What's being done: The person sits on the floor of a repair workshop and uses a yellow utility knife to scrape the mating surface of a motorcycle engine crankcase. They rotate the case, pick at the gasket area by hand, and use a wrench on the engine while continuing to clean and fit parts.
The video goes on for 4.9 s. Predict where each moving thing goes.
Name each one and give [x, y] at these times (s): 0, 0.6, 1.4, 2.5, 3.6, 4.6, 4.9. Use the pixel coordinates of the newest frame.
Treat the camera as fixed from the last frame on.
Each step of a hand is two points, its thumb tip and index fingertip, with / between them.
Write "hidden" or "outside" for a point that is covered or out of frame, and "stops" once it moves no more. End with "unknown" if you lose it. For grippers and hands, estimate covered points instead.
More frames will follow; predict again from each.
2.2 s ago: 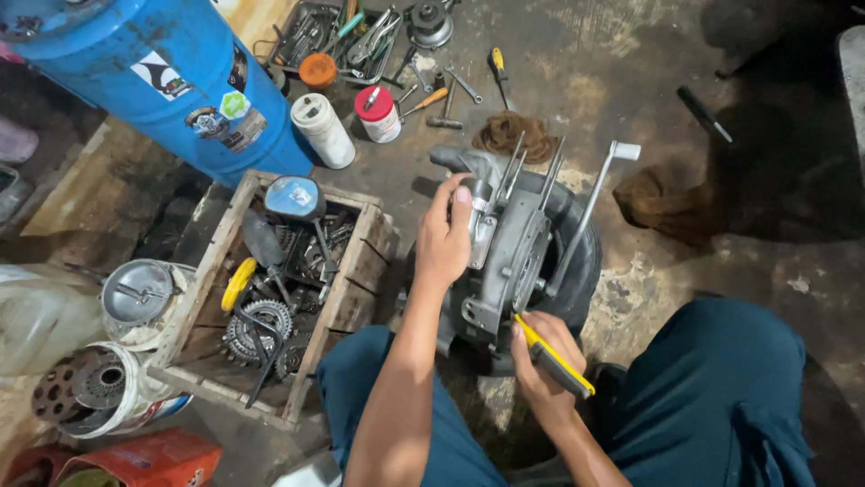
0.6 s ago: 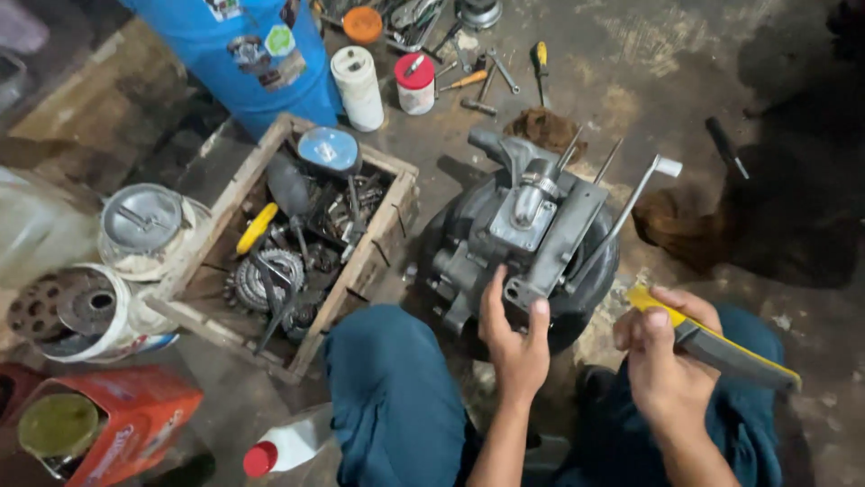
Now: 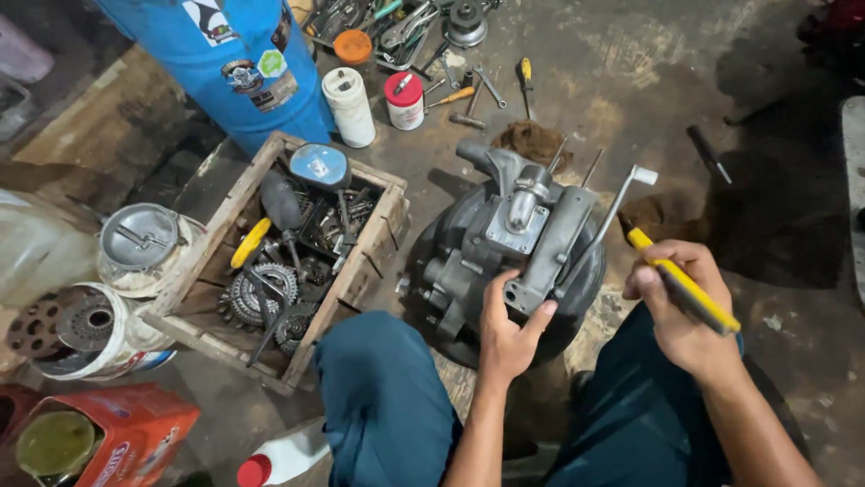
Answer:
yellow utility knife: [680, 279] [624, 321] [568, 343] [668, 343] [627, 357] [641, 299] [638, 287]
left hand: [551, 303]/[520, 272] [556, 309]/[526, 271] [527, 313]/[523, 270] [572, 316]/[550, 273] [543, 307]/[544, 279] stops
right hand: [642, 270]/[650, 248] [610, 338]/[636, 299] [567, 368]/[568, 328] [665, 329]/[662, 292] [581, 326]/[591, 306] [595, 312]/[579, 290] [596, 313]/[577, 289]

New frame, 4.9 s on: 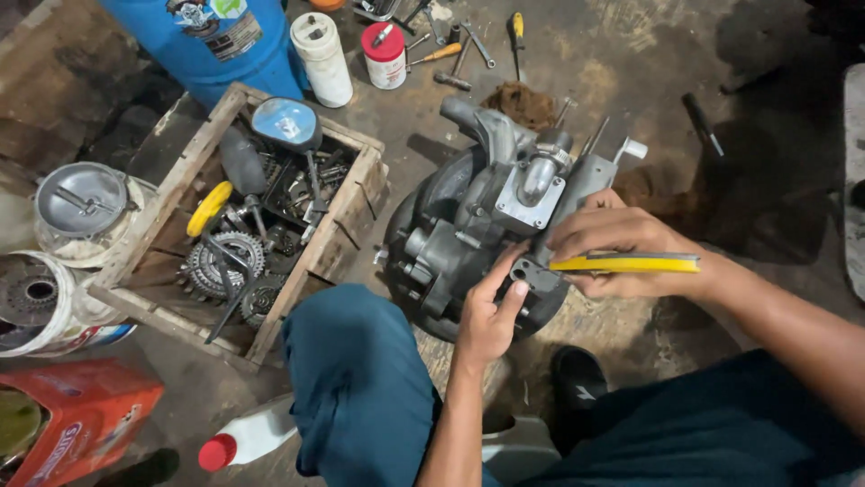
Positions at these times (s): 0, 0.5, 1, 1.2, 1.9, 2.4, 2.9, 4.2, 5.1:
yellow utility knife: [624, 264] [621, 279] [625, 283] [627, 283] [626, 291] [623, 289] [626, 291] [621, 277] [620, 285]
left hand: [525, 280]/[523, 247] [552, 303]/[521, 241] [547, 299]/[522, 243] [550, 298]/[523, 242] [550, 298]/[523, 243] [549, 299]/[523, 244] [551, 299]/[524, 243] [525, 274]/[529, 248] [525, 277]/[527, 249]

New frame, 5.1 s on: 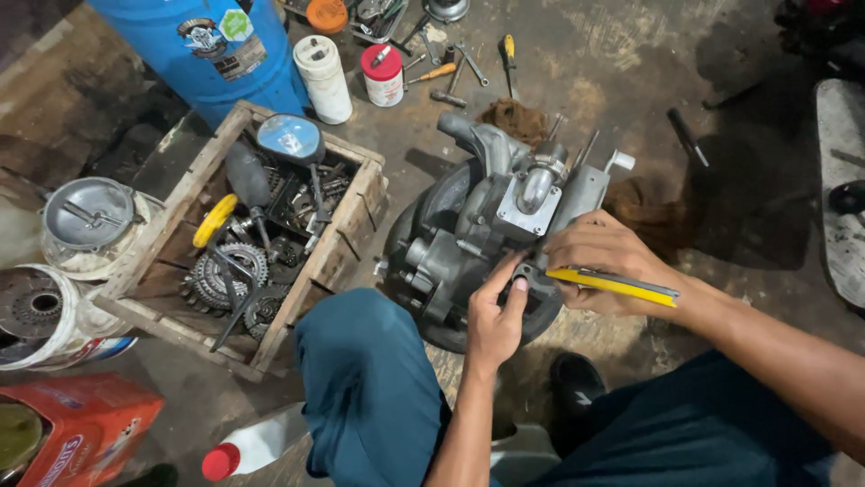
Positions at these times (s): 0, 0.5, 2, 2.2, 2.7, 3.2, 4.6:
yellow utility knife: [612, 283] [611, 287] [628, 254] [621, 263] [616, 267] [610, 275] [566, 253]
left hand: [522, 280]/[523, 253] [523, 280]/[522, 254] [510, 303]/[523, 255] [511, 301]/[523, 255] [512, 304]/[524, 253] [513, 305]/[524, 253] [484, 319]/[461, 280]
right hand: [565, 282]/[550, 269] [564, 290]/[551, 272] [571, 273]/[562, 253] [572, 283]/[558, 260] [568, 290]/[555, 267] [566, 293]/[550, 271] [561, 281]/[565, 294]

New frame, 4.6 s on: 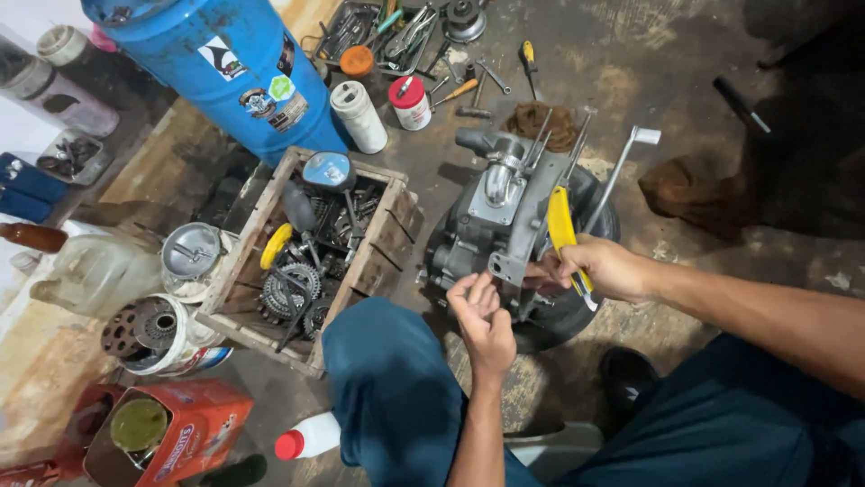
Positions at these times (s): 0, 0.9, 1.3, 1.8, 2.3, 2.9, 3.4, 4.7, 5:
yellow utility knife: [566, 241] [600, 218] [567, 256] [554, 253] [557, 251] [559, 252] [579, 240] stops
left hand: [500, 310]/[475, 276] [503, 294]/[493, 262] [508, 284]/[499, 257] [510, 283]/[501, 257] [509, 282]/[501, 256] [510, 283]/[502, 256] [547, 286]/[515, 252] stops
right hand: [564, 267]/[570, 280] [576, 262]/[570, 260] [533, 277]/[522, 256] [519, 284]/[514, 260] [519, 272]/[516, 255] [520, 275]/[520, 255] [544, 273]/[543, 254] stops

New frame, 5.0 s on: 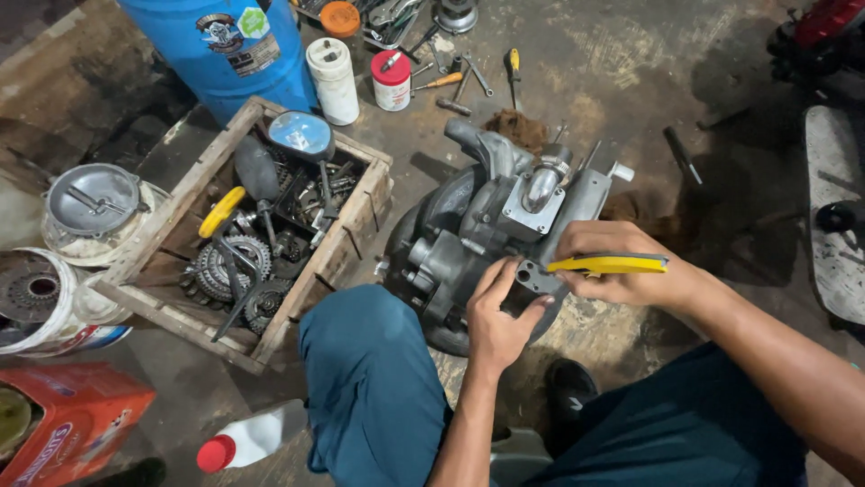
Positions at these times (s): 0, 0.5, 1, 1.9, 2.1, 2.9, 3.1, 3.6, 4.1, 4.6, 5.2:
yellow utility knife: [607, 264] [609, 266] [610, 268] [606, 264] [636, 218] [689, 181] [733, 163] [703, 167] [719, 151] [836, 130] outside
gray motorcycle engine crankcase: [511, 227] [510, 229] [509, 228] [509, 226] [508, 226] [515, 230] [510, 225] [517, 221] [515, 222] [517, 219] [555, 220]
left hand: [548, 299]/[521, 258] [545, 299]/[521, 258] [546, 300]/[521, 257] [543, 299]/[519, 259] [546, 297]/[519, 258] [514, 265]/[519, 259] [515, 268]/[512, 258] [510, 268]/[496, 252] [508, 263]/[492, 239] [514, 257]/[500, 232] [528, 217]/[525, 192]
right hand: [563, 289]/[560, 268] [564, 285]/[561, 266] [565, 283]/[560, 263] [563, 284]/[560, 265] [584, 237]/[575, 235] [634, 182]/[625, 181] [679, 153]/[670, 148] [648, 180]/[653, 164] [666, 161]/[671, 144] [767, 129]/[772, 112] outside

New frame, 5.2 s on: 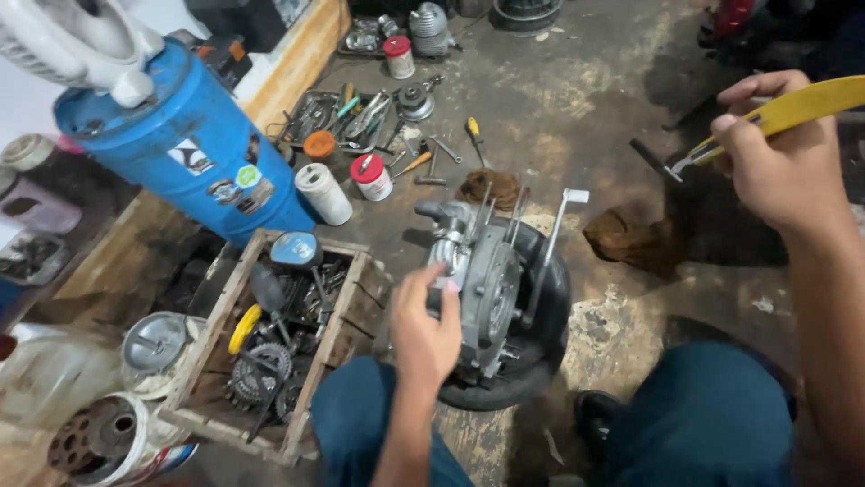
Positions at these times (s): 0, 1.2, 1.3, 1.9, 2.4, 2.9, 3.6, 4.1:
yellow utility knife: [777, 115] [590, 202] [576, 206] [547, 245] stops
gray motorcycle engine crankcase: [473, 281] [473, 298] [474, 306] [477, 322] [488, 293] stops
left hand: [448, 286]/[442, 265] [441, 181]/[439, 179] [447, 191]/[439, 184] [463, 210]/[451, 200] [425, 199]/[407, 190] [381, 226]/[369, 215] [407, 252]/[377, 221] [406, 255]/[379, 222]
right hand: [727, 124]/[738, 106] [581, 211]/[596, 204] [578, 218]/[576, 213] [532, 198]/[522, 181] [499, 161]/[494, 151] [442, 151]/[435, 145] [384, 160]/[377, 148] [417, 143]/[404, 136]

